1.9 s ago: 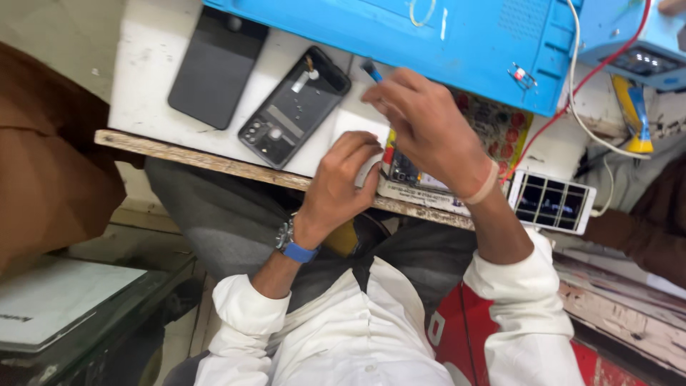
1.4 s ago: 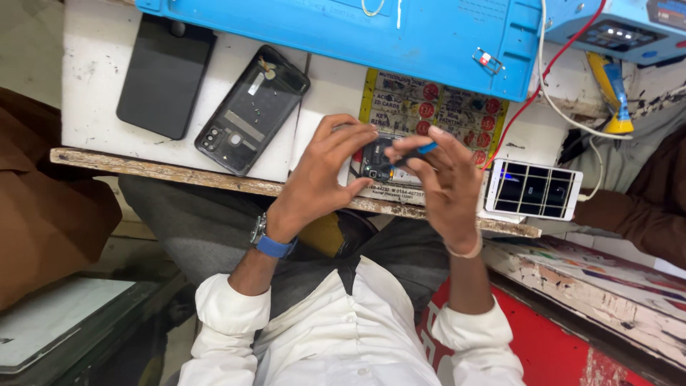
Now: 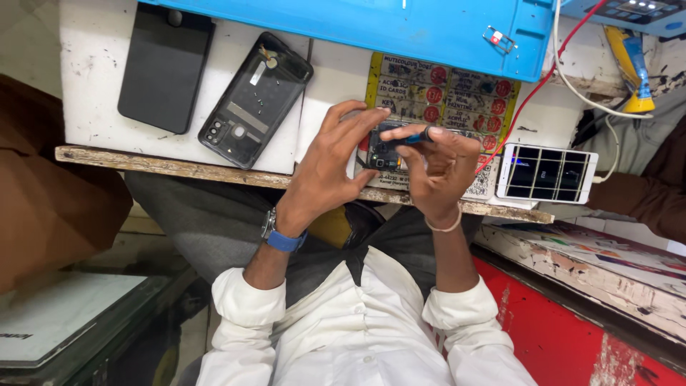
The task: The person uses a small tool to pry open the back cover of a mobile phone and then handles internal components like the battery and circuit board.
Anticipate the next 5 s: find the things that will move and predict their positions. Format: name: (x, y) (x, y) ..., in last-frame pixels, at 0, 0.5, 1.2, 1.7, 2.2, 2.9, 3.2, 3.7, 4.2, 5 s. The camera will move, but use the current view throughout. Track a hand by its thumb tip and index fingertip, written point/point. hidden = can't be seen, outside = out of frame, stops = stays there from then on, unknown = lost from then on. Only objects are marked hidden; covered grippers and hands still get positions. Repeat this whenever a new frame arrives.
blue and black precision screwdriver: (411, 137) (415, 140) (402, 147) (406, 145) (401, 143) (459, 151) (457, 150) (650, 204) (577, 180) (520, 168)
opened phone with exposed battery: (412, 152) (412, 152) (412, 152) (412, 152) (412, 152) (412, 152) (412, 152) (412, 152) (412, 152) (390, 137)
small black motherboard cover plate: (383, 149) (383, 149) (383, 149) (383, 149) (383, 149) (390, 150) (384, 148) (272, 114) (278, 120) (269, 105)
left hand: (376, 176)/(384, 112) (377, 176)/(383, 96) (374, 174)/(384, 110) (382, 168)/(395, 111) (379, 171)/(398, 115) (386, 152)/(392, 114) (381, 133)/(384, 105) (261, 98)/(252, 70) (291, 115)/(285, 94) (368, 162)/(387, 121)
right hand: (393, 149)/(426, 133) (394, 152)/(430, 133) (383, 156)/(411, 137) (391, 154)/(423, 140) (393, 156)/(415, 144) (443, 158)/(501, 140) (446, 157)/(504, 140) (625, 200)/outside (571, 182)/(641, 191) (498, 170)/(563, 172)

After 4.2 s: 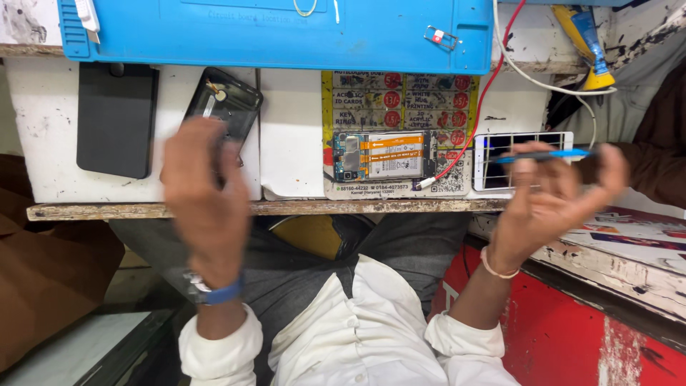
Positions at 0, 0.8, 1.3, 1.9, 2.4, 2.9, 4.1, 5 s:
blue and black precision screwdriver: (543, 155) (482, 154) (428, 140) (410, 149) (421, 146) (424, 149) (426, 151) (420, 145)
opened phone with exposed battery: (382, 155) (353, 142) stops
small black motherboard cover plate: (222, 153) (210, 142) stops
left hand: (236, 144)/(223, 126) (329, 173)/(338, 130) (388, 217)/(382, 170) (374, 212)/(381, 169) (378, 213)/(384, 173) (416, 226)/(425, 197) (338, 175)/(301, 142) (547, 271)/(517, 205)
right hand: (538, 159)/(610, 158) (461, 159)/(525, 152) (413, 148)/(457, 132) (401, 150)/(435, 136) (410, 149)/(445, 138) (416, 153)/(450, 138) (396, 163)/(442, 143) (409, 156)/(444, 134)

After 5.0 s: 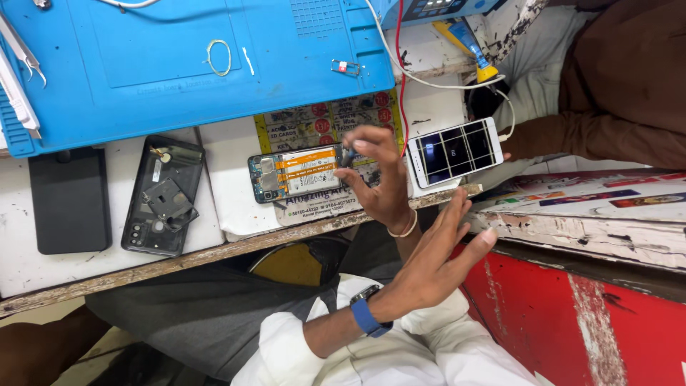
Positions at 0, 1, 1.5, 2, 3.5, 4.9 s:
blue and black precision screwdriver: (348, 155) (355, 154) (378, 146) (374, 148) (356, 157) (320, 177)
left hand: (489, 236)/(456, 185) (333, 184)/(332, 160) (336, 176)/(333, 170) (334, 175)/(333, 172) (294, 201)/(272, 165) (309, 196)/(296, 167)
right hand: (344, 167)/(363, 141) (350, 166)/(375, 139) (369, 158)/(406, 131) (367, 156)/(398, 133) (356, 163)/(374, 143) (320, 180)/(344, 159)

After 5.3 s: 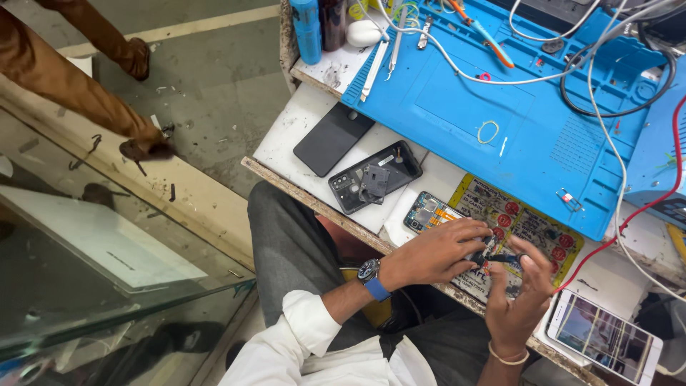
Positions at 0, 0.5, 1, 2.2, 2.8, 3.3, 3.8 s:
blue and black precision screwdriver: (502, 258) (535, 263) (542, 265) (535, 275) (514, 276) (517, 272) (516, 270)
left hand: (472, 271)/(483, 245) (489, 268)/(497, 248) (490, 267)/(497, 251) (485, 261)/(489, 255) (459, 235)/(462, 227) (408, 177)/(411, 166) (415, 178)/(419, 167)
right hand: (503, 266)/(523, 262) (519, 266)/(572, 266) (525, 268)/(578, 269) (514, 273)/(564, 275) (502, 274)/(538, 279) (504, 274)/(535, 275) (509, 278)/(533, 276)

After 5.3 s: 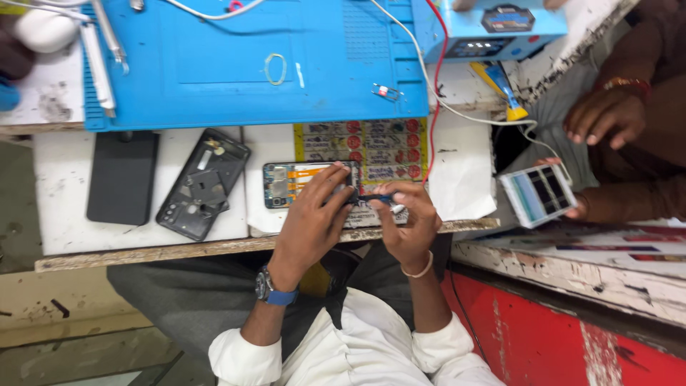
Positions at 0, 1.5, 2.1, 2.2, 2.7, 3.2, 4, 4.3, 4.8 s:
blue and black precision screwdriver: (375, 197) (367, 192) (386, 182) (378, 184) (358, 197) (358, 202) (368, 192) (357, 187) (356, 187)
left hand: (349, 208)/(351, 188) (344, 210)/(345, 192) (342, 203)/(340, 198) (340, 201)/(338, 196) (336, 200)/(334, 193) (226, 165)/(216, 152) (328, 192)/(331, 173) (332, 195)/(335, 174) (344, 207)/(344, 178)
right hand: (370, 201)/(392, 187) (365, 200)/(387, 179) (372, 192)/(413, 169) (369, 193)/(405, 170) (352, 202)/(372, 193) (350, 207)/(366, 194) (360, 201)/(378, 186) (362, 192)/(376, 180) (352, 197)/(375, 177)

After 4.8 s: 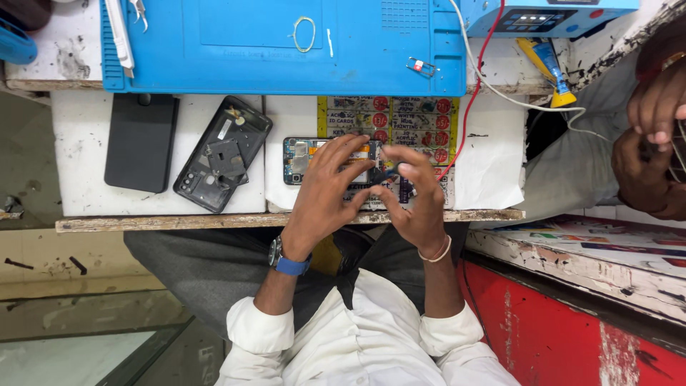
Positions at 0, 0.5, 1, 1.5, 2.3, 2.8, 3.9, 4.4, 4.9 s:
blue and black precision screwdriver: (386, 175) (384, 181) (396, 184) (401, 171) (408, 155) (397, 146) hidden hidden (392, 150)
left hand: (370, 195)/(372, 165) (370, 193)/(370, 166) (369, 194)/(370, 167) (372, 196)/(371, 175) (366, 186)/(365, 180) (366, 186)/(364, 179) (357, 185)/(351, 150) (371, 196)/(371, 153) (367, 179)/(362, 151)
right hand: (380, 185)/(408, 165) (381, 187)/(402, 174) (382, 186)/(410, 172) (396, 180)/(429, 160) (399, 163)/(437, 141) (391, 153)/(423, 134) (392, 163)/(409, 148) (387, 161)/(406, 145) (391, 156)/(411, 139)

